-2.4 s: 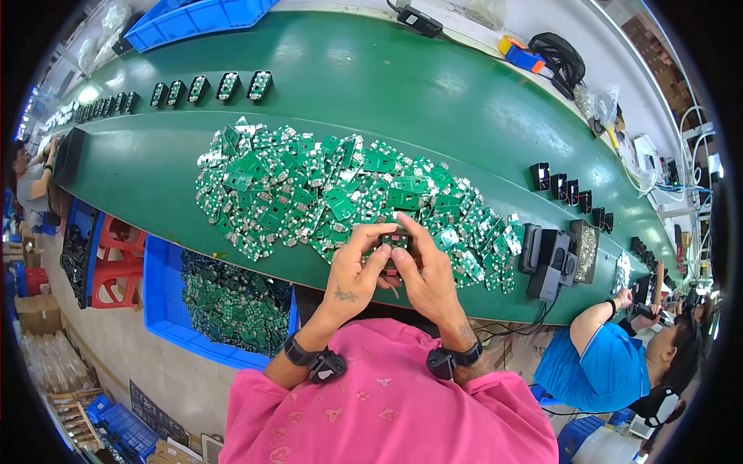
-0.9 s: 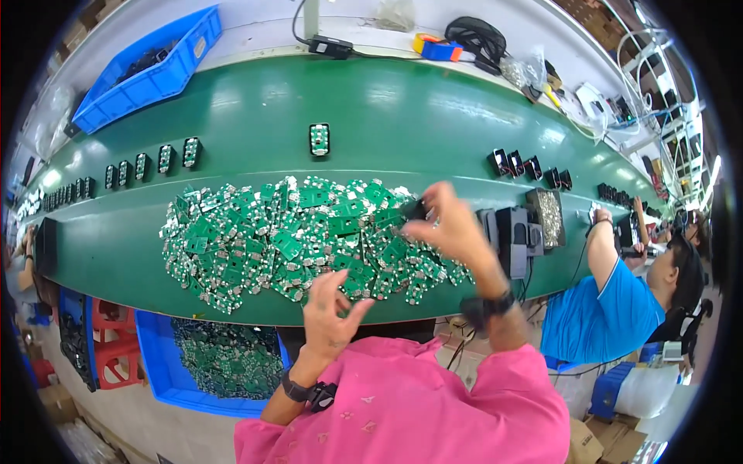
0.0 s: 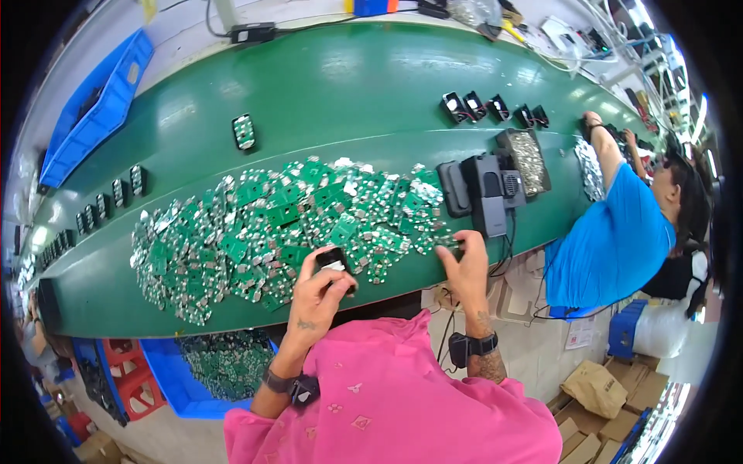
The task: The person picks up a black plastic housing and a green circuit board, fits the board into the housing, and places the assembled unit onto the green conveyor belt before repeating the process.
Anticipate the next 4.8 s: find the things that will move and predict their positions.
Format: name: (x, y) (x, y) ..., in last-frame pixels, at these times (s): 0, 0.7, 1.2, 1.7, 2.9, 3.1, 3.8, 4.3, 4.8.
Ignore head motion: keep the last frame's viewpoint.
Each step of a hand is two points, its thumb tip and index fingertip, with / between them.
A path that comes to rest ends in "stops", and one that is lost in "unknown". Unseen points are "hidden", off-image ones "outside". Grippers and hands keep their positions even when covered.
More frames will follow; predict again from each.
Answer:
black plastic housing: (334, 266) (332, 270) (342, 277) (338, 281) (360, 444) (362, 439) (293, 403) (278, 380) (305, 320)
green circuit board: (447, 244) (349, 277) (357, 280) (347, 289) (350, 371) (352, 369) (318, 340) (313, 327) (336, 299)
left hand: (344, 284)/(350, 282) (342, 286)/(350, 276) (347, 292)/(353, 286) (350, 300)/(335, 253) (347, 375)/(325, 358) (348, 373)/(337, 357) (319, 357)/(298, 327) (310, 340)/(295, 313) (329, 301)/(318, 275)
right hand: (446, 250)/(461, 235) (364, 294)/(360, 269) (373, 294)/(368, 272) (362, 298)/(357, 277) (366, 376)/(367, 375) (366, 374)/(368, 372) (331, 327)/(332, 322) (321, 322)/(331, 331) (340, 299)/(346, 305)

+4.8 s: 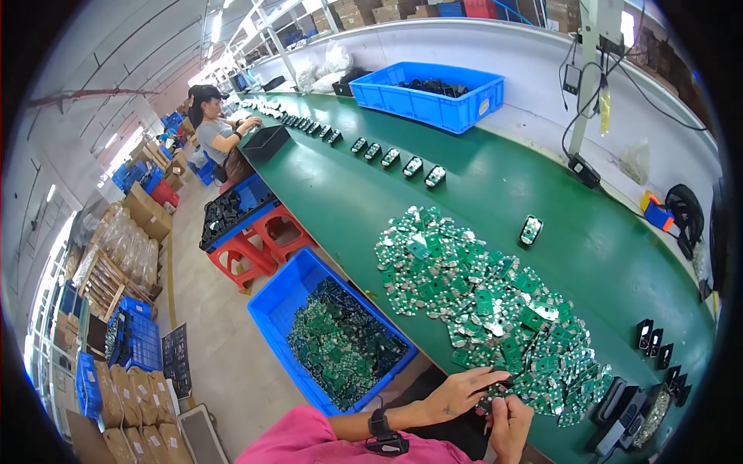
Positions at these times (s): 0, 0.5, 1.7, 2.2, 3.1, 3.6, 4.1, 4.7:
black plastic housing: (499, 385) (558, 377) (547, 334) (533, 350) (522, 366) (537, 374) (531, 380) (535, 382)
green circuit board: (493, 397) (551, 389) hidden (529, 354) (532, 368) (533, 375) (530, 382) (534, 384)
left hand: (484, 394)/(506, 372) (513, 392)/(542, 365) (525, 362)/(537, 345) (512, 362)/(528, 345) (501, 350)/(530, 367) (527, 375)/(541, 356) (529, 382)/(542, 366) (518, 385)/(533, 368)
right hand: (500, 398)/(493, 406) (537, 401)/(536, 407) (527, 370)/(547, 337) (518, 386)/(546, 351) (502, 399)/(532, 376) (542, 395)/(538, 374) (533, 398)/(529, 375) (521, 400)/(540, 375)

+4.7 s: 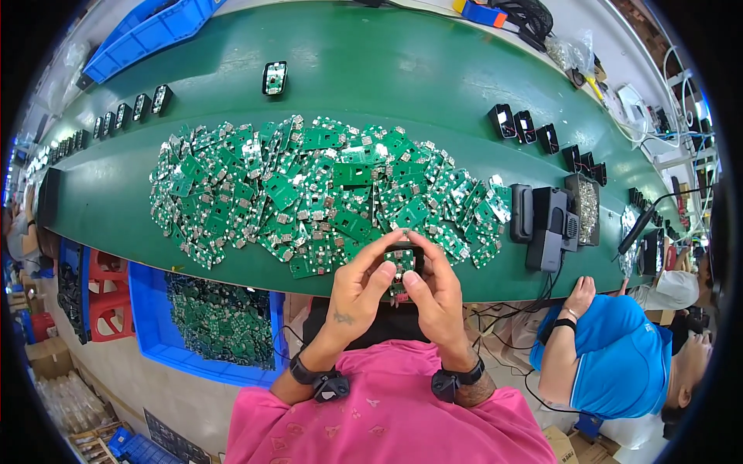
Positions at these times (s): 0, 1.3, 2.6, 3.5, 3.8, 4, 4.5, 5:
black plastic housing: (402, 269) (401, 269) (314, 82) (289, 78) stops
green circuit board: (401, 273) (401, 272) (313, 81) (290, 77) stops
black plastic housing: (502, 121) (502, 121) (502, 121) (405, 260) (390, 264) (385, 264) (382, 248) (378, 254)
left hand: (388, 265)/(395, 232) (394, 264)/(396, 234) (320, 250)/(306, 234) (402, 290)/(381, 225) (389, 286)/(395, 252) (405, 287)/(409, 269) (408, 274)/(407, 256) (405, 273)/(402, 265)
right hand: (407, 276)/(410, 234) (408, 271)/(409, 238) (322, 82)/(331, 66) (428, 293)/(431, 228) (501, 229)/(501, 207) (512, 217)/(513, 206) (436, 274)/(424, 270) (431, 274)/(430, 258)

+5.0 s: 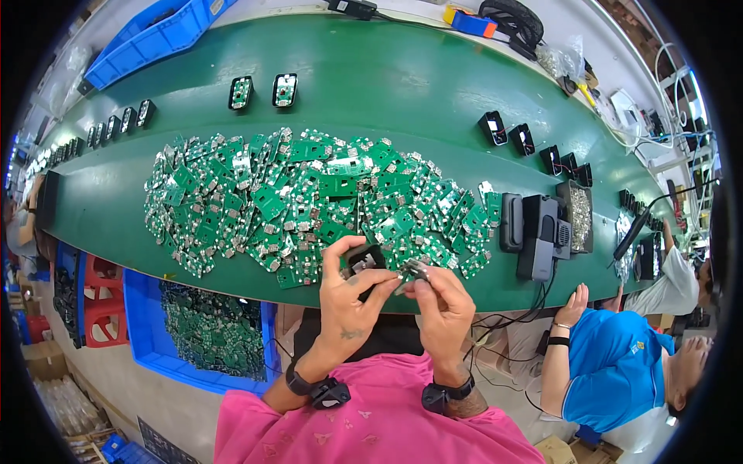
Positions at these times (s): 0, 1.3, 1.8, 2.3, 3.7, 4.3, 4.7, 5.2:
black plastic housing: (366, 264) (409, 266) (405, 257) (408, 256) (389, 259) (398, 256) (413, 254) (387, 259)
green circuit board: (413, 273) (406, 276) (407, 268) (406, 274) (394, 280) (403, 281) (406, 284) (388, 267)
left hand: (393, 284)/(390, 275) (404, 289)/(408, 244) (399, 283)/(397, 240) (394, 285)/(400, 242) (388, 290)/(382, 243) (384, 280)/(391, 241) (389, 279)/(402, 244) (370, 280)/(378, 241)
right hand: (419, 285)/(418, 269) (405, 283)/(404, 269) (420, 277)/(424, 274) (415, 284)/(420, 285) (409, 282)/(408, 281) (407, 279)/(412, 293) (408, 288)/(409, 293) (393, 268)/(403, 280)

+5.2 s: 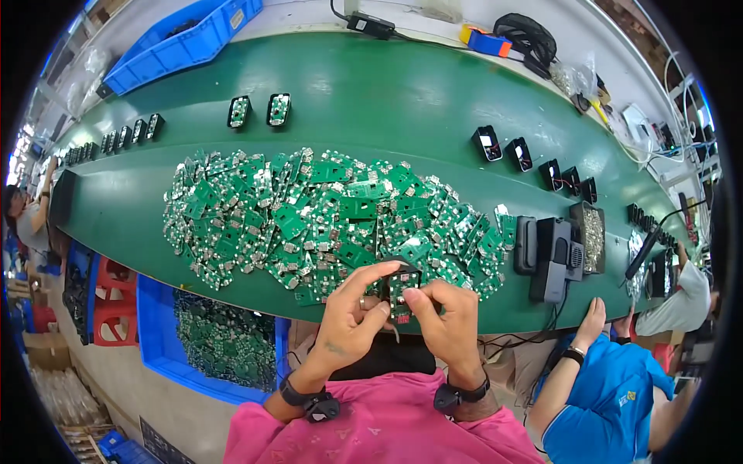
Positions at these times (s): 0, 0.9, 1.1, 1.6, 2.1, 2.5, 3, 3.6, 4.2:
black plastic housing: (402, 282) (379, 272) (367, 279) (361, 268) (344, 264) (373, 168) (278, 244) (290, 301) (199, 241)
green circuit board: (403, 291) hidden hidden hidden (344, 270) (316, 265) (279, 257) (229, 249) (200, 243)
left hand: (384, 304)/(393, 266) (369, 289)/(365, 268) (370, 299)/(364, 277) (358, 283)/(352, 258) (339, 274)/(335, 245) (288, 281)/(263, 264) (291, 283)/(270, 235) (306, 303)/(296, 281) (193, 248)/(191, 231)
right hand: (407, 293)/(417, 304) (381, 294)/(379, 251) (375, 298)/(374, 253) (372, 285)/(368, 244) (363, 278)/(352, 232) (379, 172)/(377, 148) (321, 247)/(304, 212) (326, 304)/(290, 286) (373, 283)/(362, 251)

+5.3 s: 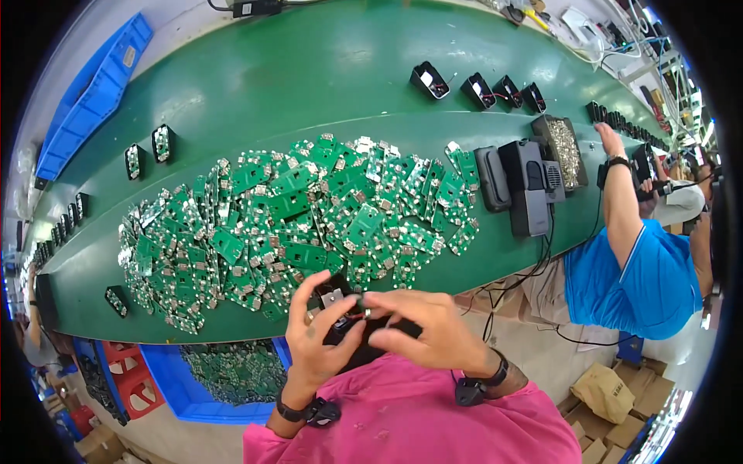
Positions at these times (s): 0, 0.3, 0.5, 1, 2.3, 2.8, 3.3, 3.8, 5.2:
black plastic housing: (337, 304) (325, 308) (347, 301) (385, 293) (404, 280) (396, 275) (394, 269) (396, 274) (365, 279)
green circuit board: (405, 273) (408, 280) (420, 288) (405, 289) (391, 304) (390, 295) (389, 303) hidden (372, 294)
left hand: (361, 321)/(352, 299) (337, 323)/(340, 309) (355, 313)/(364, 301) (391, 302)/(396, 299) (397, 318)/(361, 255) (392, 308)/(364, 257) (378, 309)/(361, 271) (380, 314)/(389, 282) (368, 309)/(347, 271)
right hand: (373, 337)/(374, 281) (395, 320)/(406, 276) (421, 313)/(420, 295) (419, 308)/(420, 293) (403, 305)/(397, 288) (402, 303)/(394, 294) (401, 316)/(405, 313) (407, 317)/(407, 316) (393, 294)/(398, 296)

